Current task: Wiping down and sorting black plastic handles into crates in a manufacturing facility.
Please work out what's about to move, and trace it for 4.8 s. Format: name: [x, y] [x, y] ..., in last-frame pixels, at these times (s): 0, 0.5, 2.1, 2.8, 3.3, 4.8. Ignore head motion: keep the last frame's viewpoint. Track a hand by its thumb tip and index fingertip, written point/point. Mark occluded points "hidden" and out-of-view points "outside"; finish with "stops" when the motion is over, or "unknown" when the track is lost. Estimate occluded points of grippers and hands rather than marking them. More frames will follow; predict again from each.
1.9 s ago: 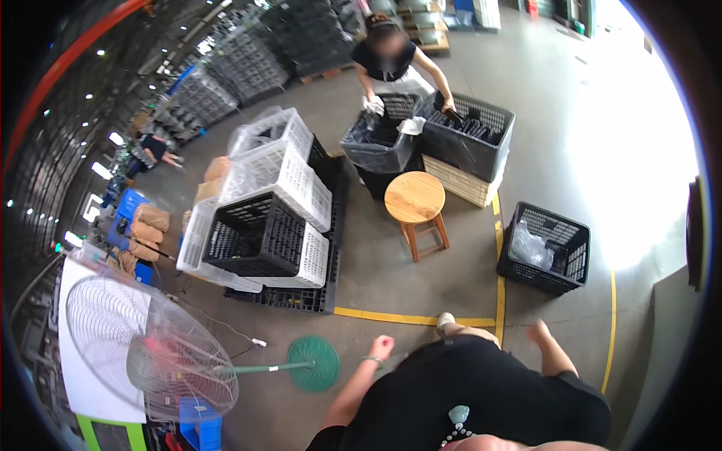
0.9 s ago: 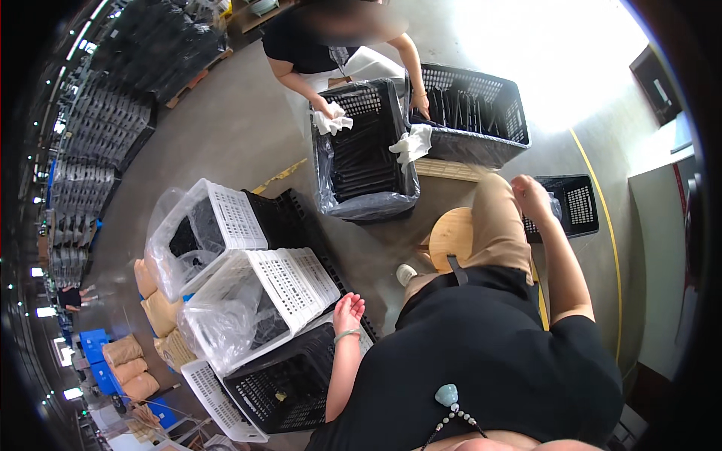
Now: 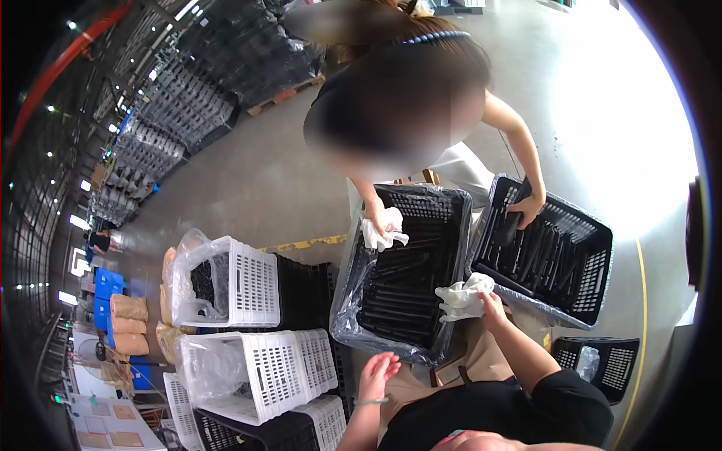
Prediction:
white wiping cloth: [464, 298] [396, 356] [478, 328] [472, 326] [445, 302] [462, 283]
pair of black plastic handles: hidden hidden hidden [406, 271] [416, 325] [400, 368]
left hand: [385, 358]/[389, 355] [417, 347]/[415, 346] [396, 285]/[395, 280] [394, 283]/[391, 283] [429, 334]/[439, 332] [398, 378]/[413, 375]
right hand: [477, 292]/[474, 290] [405, 387]/[401, 375] [501, 296]/[490, 306] [491, 290]/[478, 290] [419, 274]/[416, 290] [484, 255]/[455, 260]

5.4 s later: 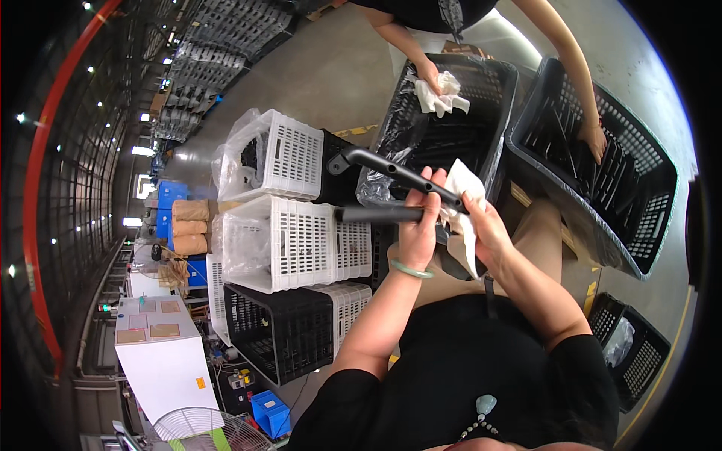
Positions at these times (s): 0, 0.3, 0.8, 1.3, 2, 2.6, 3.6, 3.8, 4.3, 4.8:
white wiping cloth: [464, 209] [471, 226] [440, 211] [432, 218] [502, 151] [448, 161] [461, 169] [449, 173] [503, 148] [451, 238]
pair of black plastic handles: [400, 195] [381, 197] [390, 206] [433, 216] [428, 238] [435, 226] [416, 215] [410, 209] [381, 234] [384, 205]
left hand: [432, 196]/[429, 174] [409, 207]/[419, 191] [411, 227]/[421, 211] [448, 238]/[446, 247] [432, 260]/[450, 261] [444, 218]/[431, 203] [436, 241]/[440, 224] [440, 240]/[440, 222] [374, 250]/[390, 241] [355, 212]/[375, 209]
right hand: [468, 192]/[458, 191] [499, 190]/[468, 196] [459, 232]/[452, 222] [425, 181]/[423, 181] [490, 130]/[484, 121] [459, 130]/[448, 127] [469, 143]/[457, 137] [452, 163]/[444, 161] [506, 127]/[494, 136] [451, 217]/[447, 215]

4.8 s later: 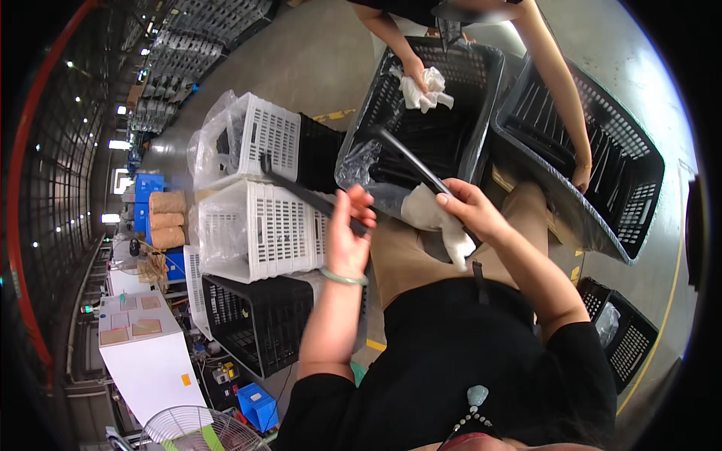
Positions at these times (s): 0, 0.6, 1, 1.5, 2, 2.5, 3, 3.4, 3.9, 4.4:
white wiping cloth: [437, 220] [439, 213] [440, 164] [428, 178] [412, 191] [451, 177] [458, 157] [421, 161] [440, 144] [442, 145]
pair of black plastic handles: [367, 186] [369, 194] [369, 196] [376, 214] [379, 214] [377, 221] [403, 204] [404, 203] [418, 219] [407, 208]
left hand: [337, 194]/[357, 191] [392, 211]/[400, 198] [393, 223]/[400, 212] [402, 239]/[406, 224] [407, 241]/[412, 232] [395, 261]/[403, 238] [425, 248]/[409, 216] [430, 236]/[424, 213] [414, 247]/[441, 246] [420, 254]/[427, 250]
right hand: [437, 199]/[433, 197] [442, 187]/[435, 188] [458, 159]/[443, 153] [414, 212]/[414, 204] [399, 206]/[407, 207] [458, 147]/[454, 151] [469, 161]/[458, 162] [418, 161]/[416, 141] [466, 112]/[441, 109] [428, 134]/[429, 133]

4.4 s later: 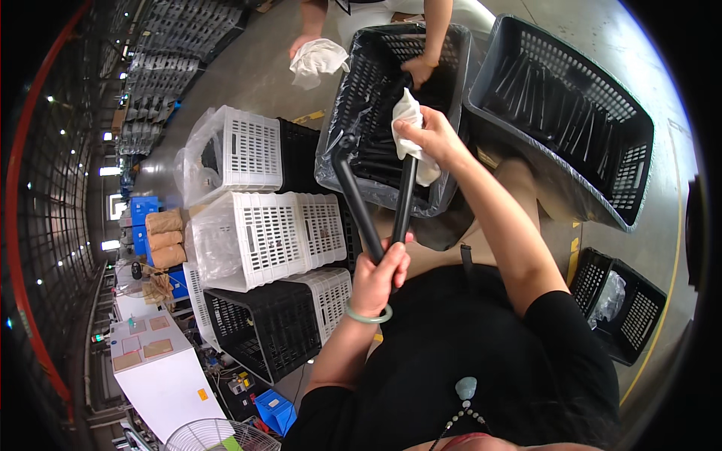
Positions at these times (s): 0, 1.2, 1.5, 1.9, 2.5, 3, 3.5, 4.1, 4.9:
white wiping cloth: [412, 133] [411, 132] [393, 166] [401, 212] [440, 170] [428, 132] [423, 131] [433, 143] [462, 185]
pair of black plastic handles: [384, 201] [374, 193] [369, 187] [351, 171] [347, 157] [398, 158] [400, 183] [419, 171] [409, 198]
left hand: [401, 246]/[410, 240] [389, 220]/[399, 210] [387, 215]/[403, 225] [360, 175]/[384, 167] [370, 172]/[362, 167] [407, 197]/[382, 179] [386, 198]/[410, 197] [407, 220]/[395, 198] [396, 226]/[405, 221]
right hand: [395, 124]/[398, 123] [418, 95]/[408, 101] [389, 149]/[383, 165] [390, 200]/[386, 217] [462, 121]/[416, 133] [402, 123]/[403, 121] [444, 98]/[428, 94] [423, 120]/[418, 118] [448, 154]/[431, 153]

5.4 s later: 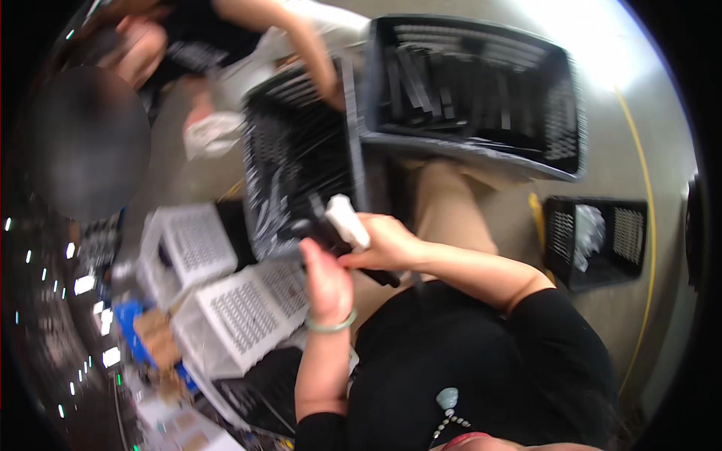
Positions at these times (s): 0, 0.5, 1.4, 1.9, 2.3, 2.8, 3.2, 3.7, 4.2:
white wiping cloth: [347, 221] [521, 113] [382, 234] [415, 222] [472, 221] [420, 201] [390, 217] [369, 211] [355, 210]
pair of black plastic handles: [344, 248] [507, 129] hidden hidden hidden hidden hidden hidden hidden
bunch of black plastic handles: hidden hidden hidden hidden hidden [279, 200] [297, 267] [323, 280] [323, 283]
left hand: [301, 244]/[324, 212] [297, 245]/[305, 234] [341, 239]/[350, 239] [344, 206]/[357, 202] [328, 209]/[330, 196] [296, 212]/[296, 200] [306, 287]/[324, 256] [323, 298]/[350, 263] [330, 294]/[332, 262]
right hand: [344, 262]/[348, 233] [526, 141]/[525, 127] [407, 202]/[384, 207] [399, 233]/[400, 228] [461, 227]/[463, 213] [411, 210]/[387, 194] [377, 218]/[363, 204] [335, 220]/[329, 211] [314, 201]/[315, 206]

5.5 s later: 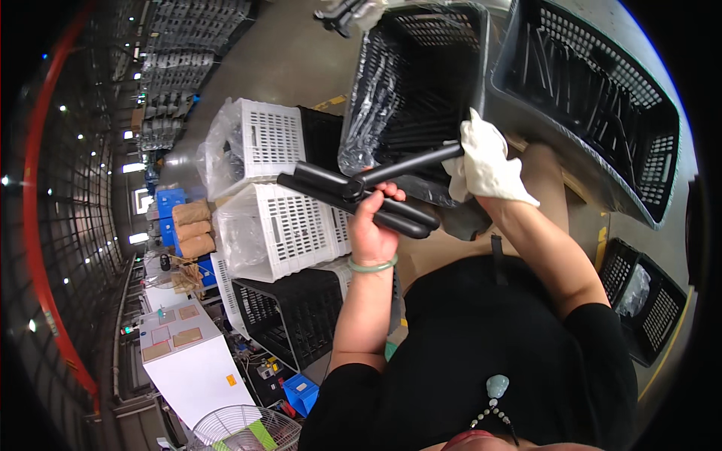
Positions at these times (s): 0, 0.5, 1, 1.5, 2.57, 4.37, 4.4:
white wiping cloth: [486, 163] [481, 213] [506, 189] [440, 164] [492, 128] [526, 165] [526, 165]
bunch of black plastic handles: [370, 192] [374, 175] [375, 196] [405, 211] [433, 205] [383, 200] [385, 202]
left hand: [378, 195]/[369, 169] [396, 166]/[398, 153] [369, 186]/[396, 174] [412, 201]/[428, 198] [444, 238]/[449, 219] [363, 216]/[370, 201] [380, 223]/[383, 209]
right hand: [458, 157]/[469, 121] [450, 218]/[454, 188] [483, 195]/[480, 193] [405, 140]/[388, 138] [472, 115]/[468, 90] [501, 169]/[483, 133] [502, 166]/[481, 130]

